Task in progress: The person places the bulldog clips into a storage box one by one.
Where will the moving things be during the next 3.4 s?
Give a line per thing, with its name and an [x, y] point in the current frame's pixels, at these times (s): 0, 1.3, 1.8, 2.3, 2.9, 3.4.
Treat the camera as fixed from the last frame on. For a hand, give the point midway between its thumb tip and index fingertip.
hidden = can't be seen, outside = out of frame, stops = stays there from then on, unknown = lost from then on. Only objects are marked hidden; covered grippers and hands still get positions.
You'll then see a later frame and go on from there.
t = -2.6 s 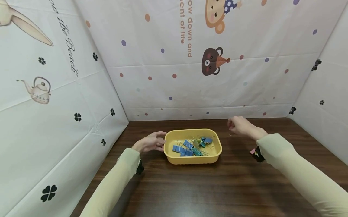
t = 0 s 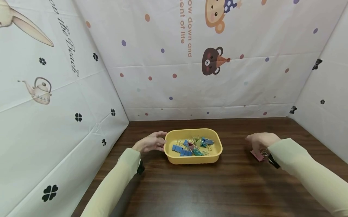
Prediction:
large pink bulldog clip: [258, 156] [252, 147] [249, 146] [240, 140] [224, 130] [209, 132]
right hand: [257, 149] [256, 150] [251, 148] [240, 139] [225, 130] [209, 133]

